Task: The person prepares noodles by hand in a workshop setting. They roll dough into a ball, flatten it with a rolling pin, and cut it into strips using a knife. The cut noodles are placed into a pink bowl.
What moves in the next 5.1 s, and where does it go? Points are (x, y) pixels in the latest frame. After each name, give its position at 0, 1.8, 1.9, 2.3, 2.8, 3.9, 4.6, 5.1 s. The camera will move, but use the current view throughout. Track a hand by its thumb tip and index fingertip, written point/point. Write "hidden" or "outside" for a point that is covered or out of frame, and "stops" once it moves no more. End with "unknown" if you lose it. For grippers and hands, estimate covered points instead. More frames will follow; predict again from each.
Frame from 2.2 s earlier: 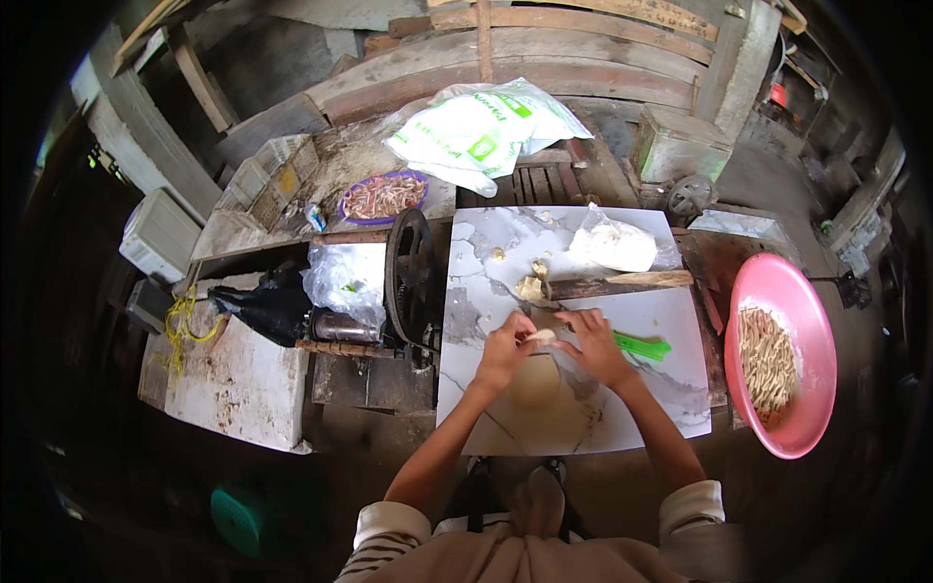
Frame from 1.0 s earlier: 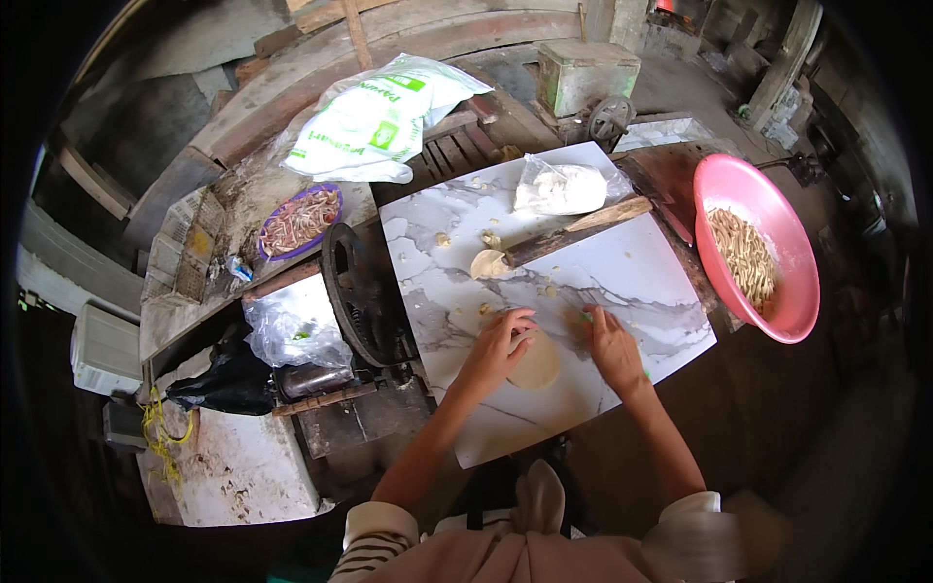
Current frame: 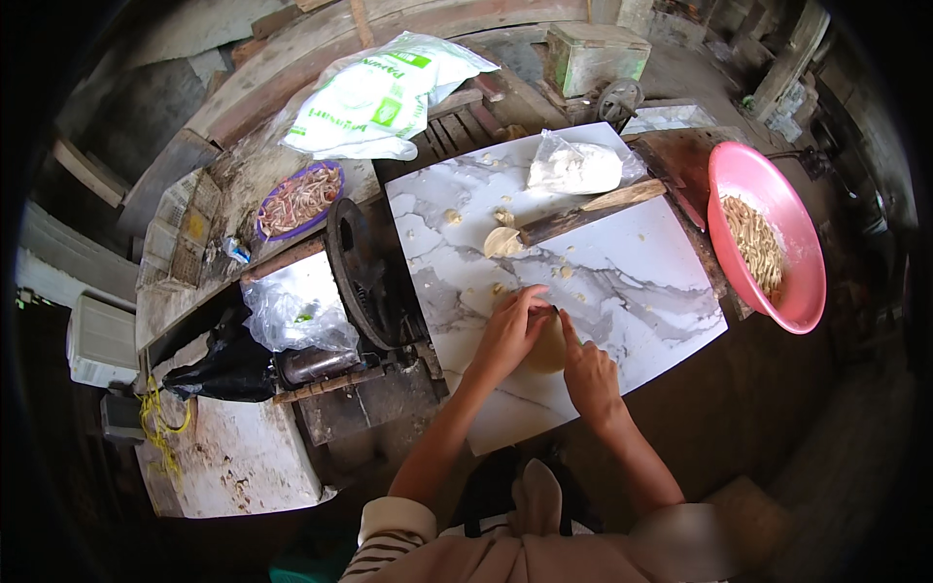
green-handled knife: (571, 344) hidden hidden (601, 319) (590, 307) (541, 356) (543, 384) (624, 317)
left hand: (542, 317)/(546, 289) (497, 236)/(488, 234) (488, 240)/(481, 239) (489, 320)/(476, 306) (518, 356)/(497, 330) unknown
right hand: (580, 365)/(570, 311) (509, 233)/(511, 230) (508, 235)/(506, 229) (597, 305)/(609, 285) (590, 324)/(590, 291) (543, 370)/(532, 319) (548, 409)/(541, 362) (627, 330)/(626, 291)

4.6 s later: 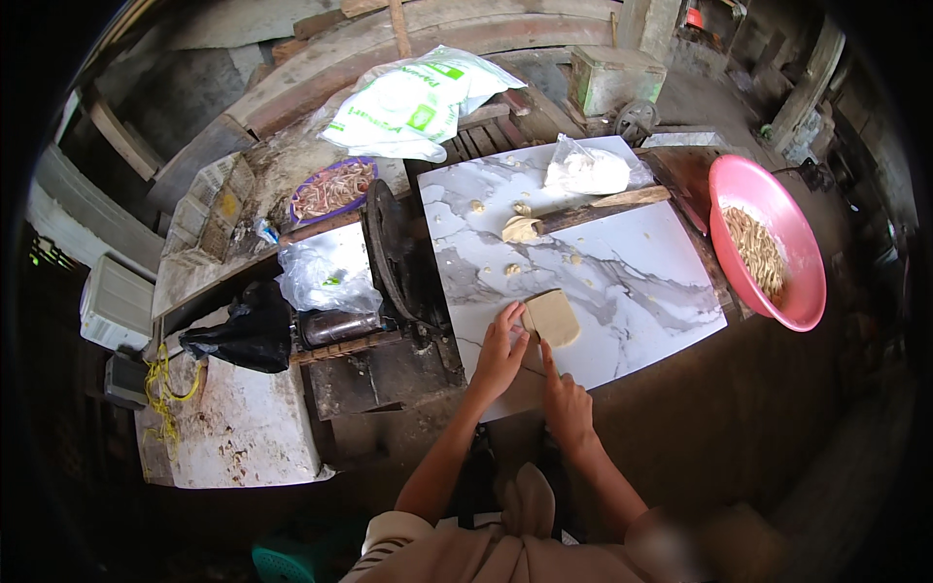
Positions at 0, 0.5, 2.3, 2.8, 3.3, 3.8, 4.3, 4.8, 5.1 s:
green-handled knife: (550, 364) (629, 307) (607, 289) (615, 304) (605, 316) (605, 318) (617, 314) (653, 288) (634, 274)
thin dough trimming: (528, 326) (529, 337) (514, 228) stops
left hand: (527, 336)/(516, 303) (530, 328)/(521, 312) (542, 341)/(523, 307) (563, 381)/(547, 347) (562, 379)/(545, 347) (561, 379)/(548, 346) (559, 379)/(547, 347) (553, 355)/(549, 338) (555, 343)/(554, 336)
right hand: (553, 390)/(549, 342) (631, 320)/(631, 282) (605, 309)/(611, 286) (598, 312)/(590, 303) (576, 328)/(575, 326) (576, 331)/(577, 329) (590, 325)/(587, 323) (621, 295)/(624, 286) (601, 289)/(606, 271)

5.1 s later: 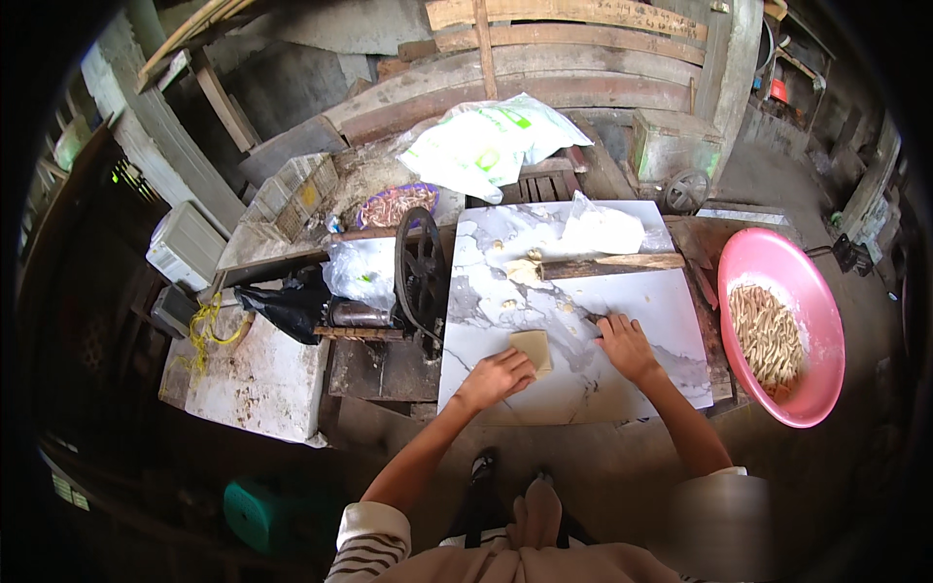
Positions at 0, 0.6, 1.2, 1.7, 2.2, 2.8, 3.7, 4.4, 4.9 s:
green-handled knife: (620, 332) (616, 340) (616, 340) (603, 361) (551, 371) (548, 363) (555, 405) (547, 368) (544, 363)
short dough trimming: (538, 373) (531, 297) (520, 272) stops
left hand: (530, 379)/(529, 372) (525, 295)/(522, 289) (515, 285)/(512, 264) (535, 361)/(535, 318) (536, 357)/(540, 318) (536, 358)/(540, 318) (537, 376)/(542, 322) stops
right hand: (594, 343)/(603, 327) (535, 300)/(540, 295) (579, 299)/(579, 287) (612, 375)/(615, 354) (555, 392)/(569, 366) (549, 387)/(563, 368) (551, 416)/(567, 398) (542, 382)/(562, 364) (537, 383)/(550, 373)

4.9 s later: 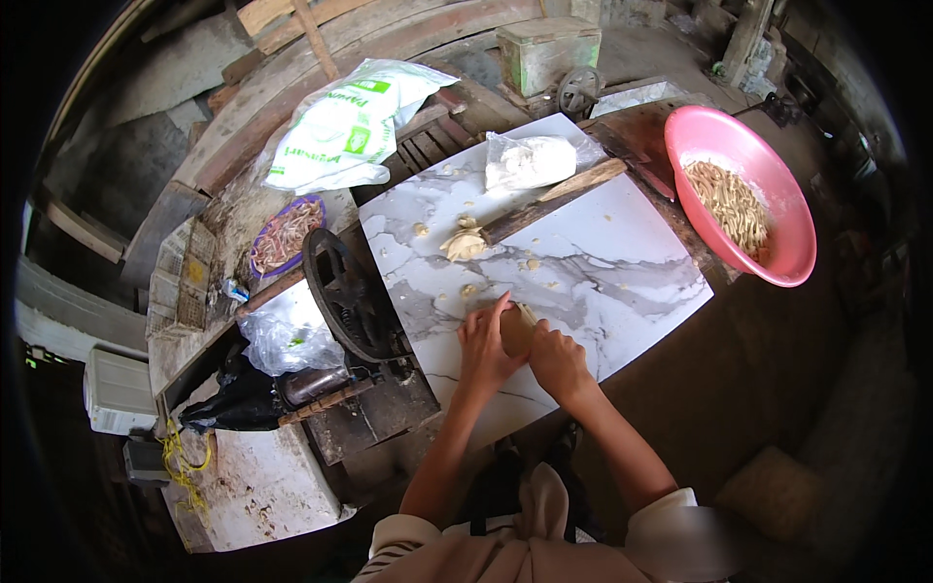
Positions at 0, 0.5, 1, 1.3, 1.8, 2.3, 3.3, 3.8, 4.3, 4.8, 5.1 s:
green-handled knife: (544, 338) (563, 365) (575, 374) (549, 346) (541, 341) (556, 361) (543, 347) (538, 345) (540, 349) (569, 395) (552, 365)
left hand: (532, 349)/(506, 292) (531, 346)/(505, 293) (528, 349)/(499, 295) (525, 356)/(496, 298) (528, 350)/(500, 295) (529, 349)/(500, 296) (522, 357)/(492, 299) stops
right hand: (535, 354)/(544, 338) (554, 369)/(562, 355) (562, 377)/(575, 351) (535, 352)/(549, 329) (531, 354)/(540, 339) (542, 362)/(553, 351) (528, 356)/(545, 331) (527, 356)/(538, 340) (529, 358)/(541, 348) (562, 400)/(569, 376) (542, 371)/(555, 350)

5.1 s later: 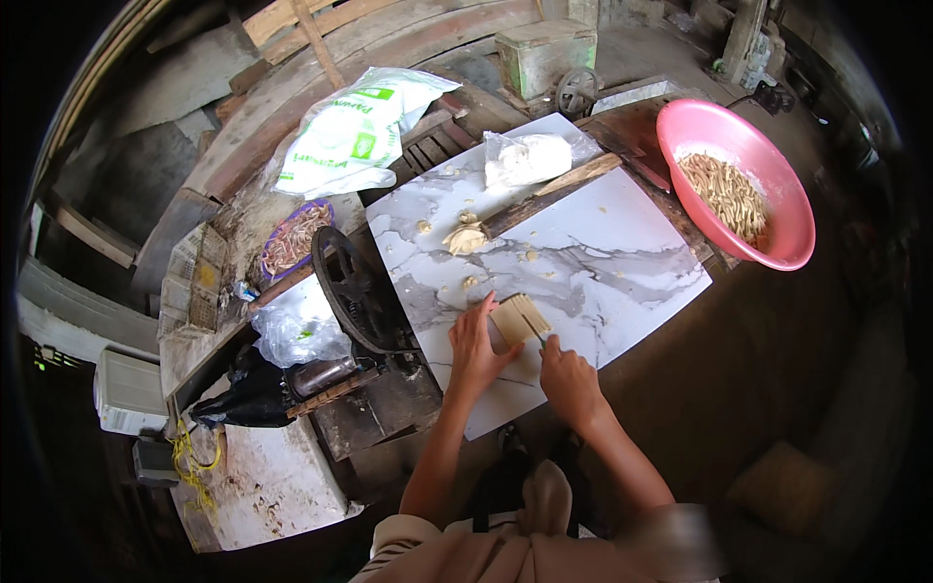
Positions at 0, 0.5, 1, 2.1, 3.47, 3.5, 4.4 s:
green-handled knife: (551, 353) (537, 339) (533, 340) (536, 342) (552, 371) (555, 373) (530, 341)
right hand: (542, 361)/(555, 340) (527, 347)/(540, 333) (525, 349)/(536, 339) (525, 350)/(539, 328) (549, 378)/(557, 360) (552, 381)/(559, 363) (517, 350)/(533, 332)

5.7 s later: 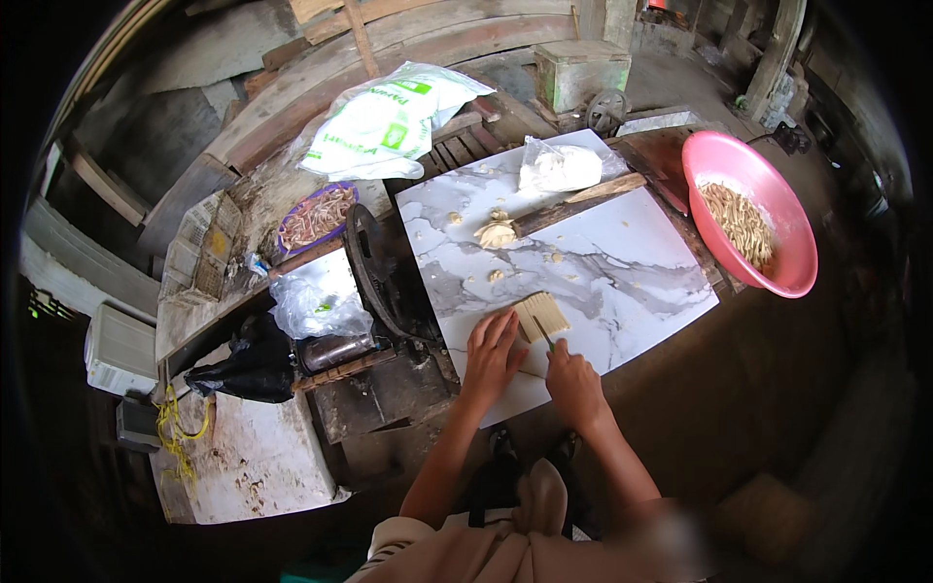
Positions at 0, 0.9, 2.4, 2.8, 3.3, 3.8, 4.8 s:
green-handled knife: (557, 354) (542, 344) (627, 294) (601, 285) stops
bunch of cut dough strips: (551, 312) (551, 312) (551, 312) (551, 312) (549, 301) (646, 259) (772, 210)
left hand: (523, 351)/(514, 315) (523, 356)/(515, 315) (525, 317)/(516, 290) (534, 307)/(538, 289) (541, 304)/(539, 291) (607, 266)/(600, 258) (713, 215)/(710, 214)
right hand: (550, 364)/(564, 344) (526, 350)/(543, 334) (610, 292)/(618, 282) (582, 282)/(581, 267) (549, 302)/(549, 291) (638, 273)/(632, 258) (757, 218)/(753, 209)

